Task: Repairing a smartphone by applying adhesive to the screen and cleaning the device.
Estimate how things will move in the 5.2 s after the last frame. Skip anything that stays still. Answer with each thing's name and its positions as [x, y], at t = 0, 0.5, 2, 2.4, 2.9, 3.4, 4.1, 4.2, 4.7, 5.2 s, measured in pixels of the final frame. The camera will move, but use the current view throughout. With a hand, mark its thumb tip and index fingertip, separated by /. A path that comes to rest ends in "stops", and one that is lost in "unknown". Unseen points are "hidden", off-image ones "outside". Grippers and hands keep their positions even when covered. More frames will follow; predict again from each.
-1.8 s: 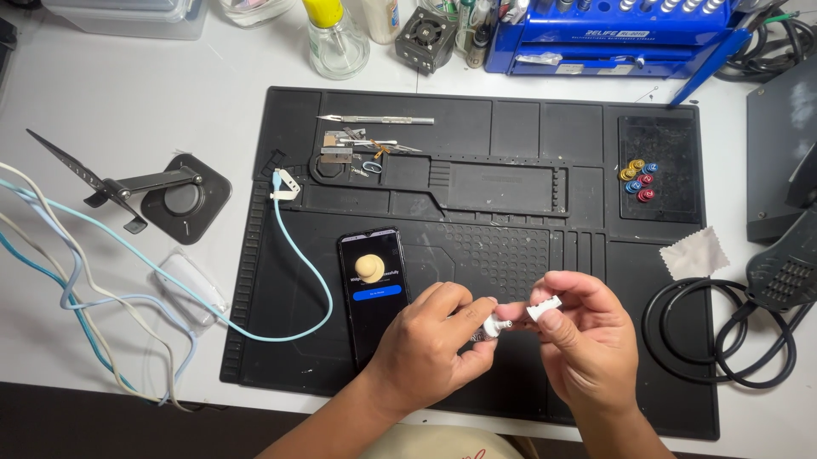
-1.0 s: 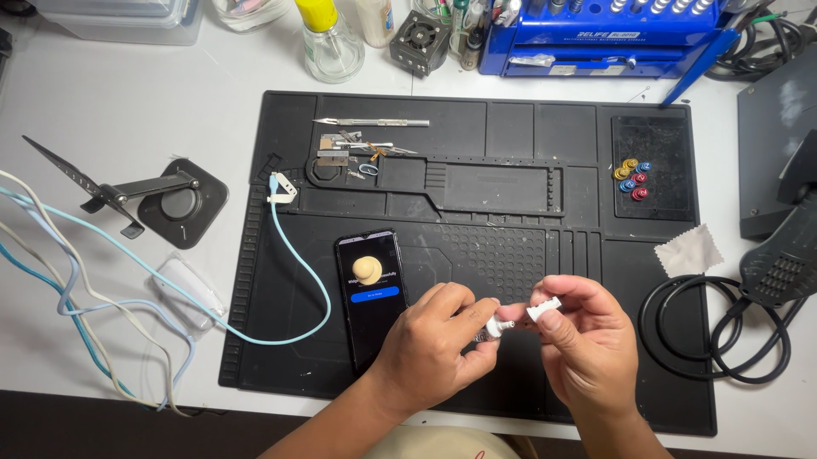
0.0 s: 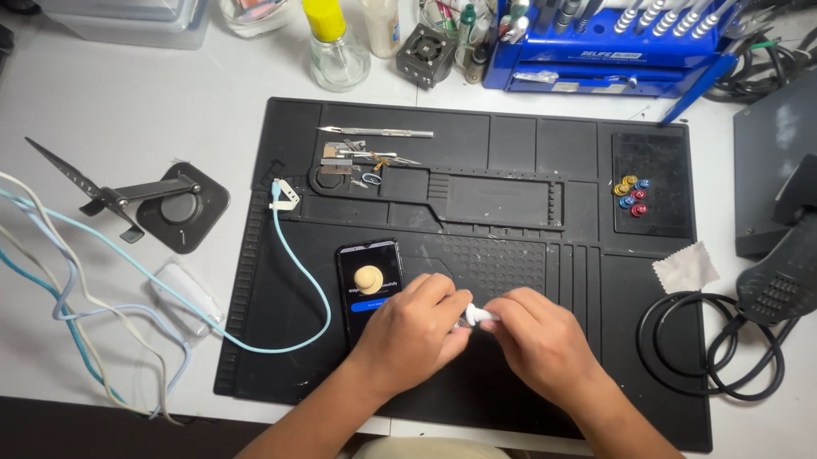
white plastic clamp bracket: [488, 316] [452, 273] hidden hidden hidden hidden hidden hidden hidden hidden
crumpled white tissue: hidden hidden hidden hidden hidden hidden outside outside outside [418, 372]
left hand: [461, 327]/[465, 306] [424, 265]/[424, 259] outside outside outside outside outside outside outside [324, 451]/[312, 415]
right hand: [481, 323]/[494, 318] [457, 260]/[467, 281] [264, 454]/[248, 416] [374, 270]/[379, 256] [486, 152]/[479, 129] [394, 205]/[384, 190] outside outside outside [422, 350]/[411, 337]

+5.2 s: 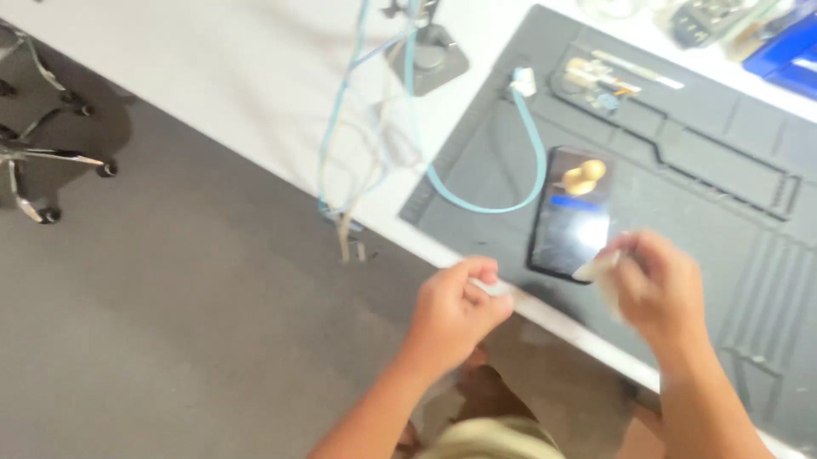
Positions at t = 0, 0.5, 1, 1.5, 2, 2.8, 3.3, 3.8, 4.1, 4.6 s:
black smartphone: [571, 214] [559, 213] [576, 209] [580, 214] [553, 220] [338, 219] [5, 200] outside outside outside
tan knob-shaped weight: [583, 177] [583, 177] [605, 176] [594, 179] [577, 200] [598, 136] stops
crumpled white tissue: [600, 274] [614, 231] [625, 193] [615, 196] [538, 199] [410, 204] [108, 175] outside outside outside
left hand: [505, 291]/[493, 261] [550, 215]/[524, 191] [576, 218]/[558, 201] [582, 213]/[572, 183] [553, 218]/[534, 189] [317, 218]/[317, 187] outside outside outside outside
right hand: [622, 251]/[608, 239] [593, 212]/[583, 213] [589, 199]/[598, 167] [593, 197]/[599, 173] [567, 199]/[578, 182] [381, 216]/[372, 200] [80, 185]/[82, 179] outside outside outside

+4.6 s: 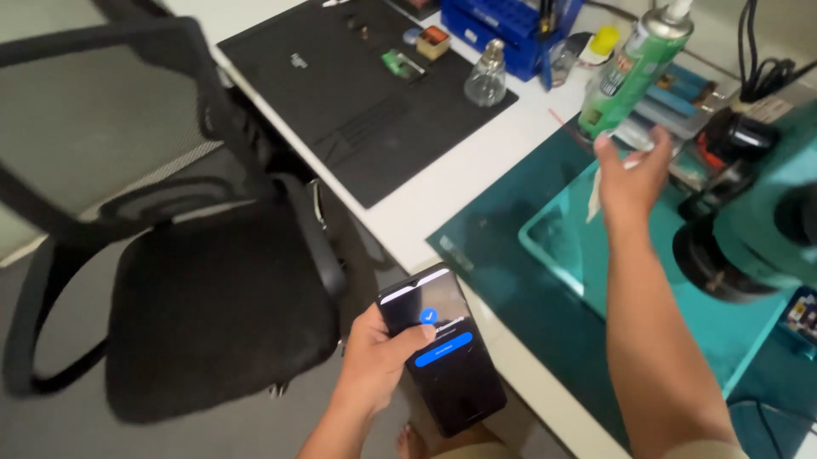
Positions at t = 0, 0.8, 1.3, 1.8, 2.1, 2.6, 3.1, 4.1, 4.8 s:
black smartphone: [442, 349] [442, 223] [432, 215] [403, 246] [413, 332] outside outside outside outside
green spray can: [632, 73] [632, 73] [632, 73] [567, 114] [543, 356] outside hidden hidden hidden
thin red spray straw: [558, 119] [539, 127] [551, 168] [575, 252] [608, 362] outside hidden hidden outside
left hand: [424, 332]/[420, 306] [435, 210]/[440, 195] [426, 202]/[429, 190] [392, 236]/[408, 221] [408, 323]/[432, 309] outside outside outside outside
right hand: [610, 135]/[658, 118] [548, 134]/[550, 132] [666, 21]/outside [518, 141]/[583, 90] [513, 371]/[614, 330] outside unknown

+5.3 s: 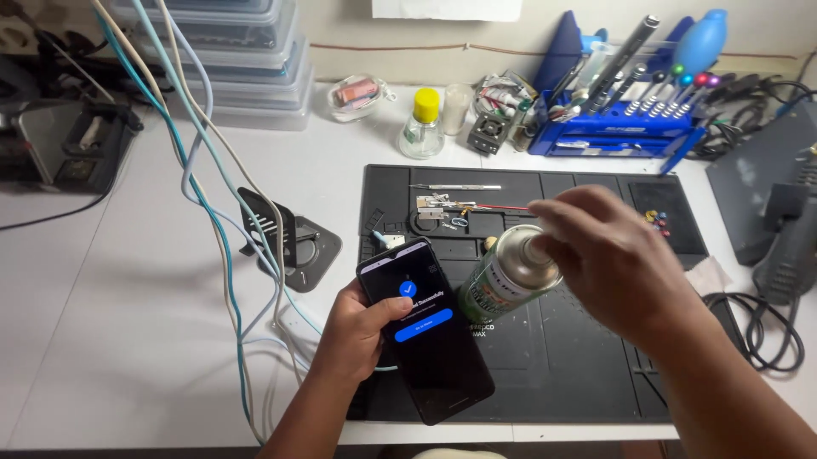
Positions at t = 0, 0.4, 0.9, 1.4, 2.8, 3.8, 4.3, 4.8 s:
black smartphone: [425, 330] [422, 339] [425, 352] [415, 384] [552, 347] [553, 356] [559, 357] [562, 349]
crumpled white tissue: hidden hidden hidden [413, 319] [581, 333] [565, 340] [565, 331] [580, 336]
left hand: [407, 302]/[407, 277] [408, 309]/[412, 284] [423, 330]/[427, 303] [419, 372]/[426, 321] [562, 357]/[552, 346] [558, 368]/[549, 359] [562, 371]/[548, 355] [564, 366]/[549, 364]
right hand: [537, 242]/[529, 212] [551, 236]/[533, 233] [549, 241]/[526, 234] [420, 327]/[408, 308] [586, 335]/[582, 311] [567, 339]/[573, 336] [566, 329]/[569, 325] [565, 349]/[556, 323]

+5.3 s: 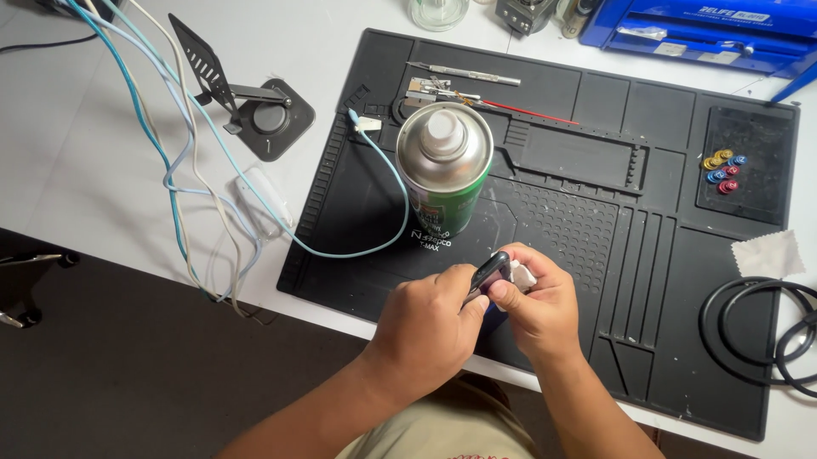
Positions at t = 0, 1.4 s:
black smartphone: [486, 280] [497, 264]
crumpled white tissue: [521, 275] [517, 252]
left hand: [483, 304]/[466, 297] [490, 271]/[488, 261]
right hand: [496, 284]/[496, 264] [500, 253]/[512, 249]

